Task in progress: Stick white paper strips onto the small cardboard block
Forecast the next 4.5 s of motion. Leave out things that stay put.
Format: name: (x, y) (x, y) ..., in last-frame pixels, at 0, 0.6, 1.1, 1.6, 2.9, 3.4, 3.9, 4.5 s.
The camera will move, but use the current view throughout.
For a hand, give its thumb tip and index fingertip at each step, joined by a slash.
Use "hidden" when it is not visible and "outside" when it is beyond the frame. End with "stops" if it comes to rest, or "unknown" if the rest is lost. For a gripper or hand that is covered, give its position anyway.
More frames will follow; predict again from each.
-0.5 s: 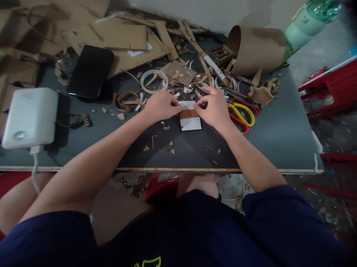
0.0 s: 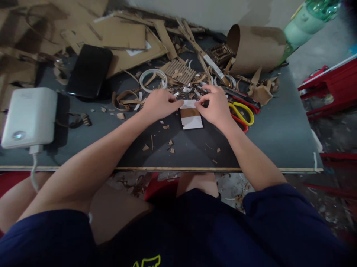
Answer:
right hand: (196, 103)/(198, 107) (195, 103)/(197, 107) (196, 103)/(197, 108) (195, 103)/(197, 108) (190, 100)/(199, 104) (200, 94)/(202, 97) (194, 105)/(199, 104) (189, 112)/(194, 105)

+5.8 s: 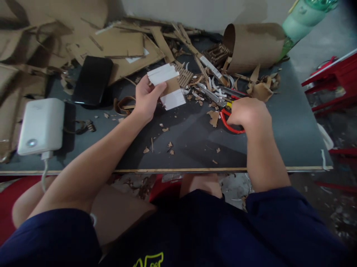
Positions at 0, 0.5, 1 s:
small cardboard block with white strips: (168, 87) (167, 91) (177, 101)
scissors with red and yellow handles: (223, 106) (219, 93) (234, 100)
left hand: (168, 82)/(162, 74) (164, 79)/(165, 77) (175, 95)/(178, 92)
right hand: (230, 119)/(232, 115) (222, 101)/(231, 104) (224, 99)/(225, 114)

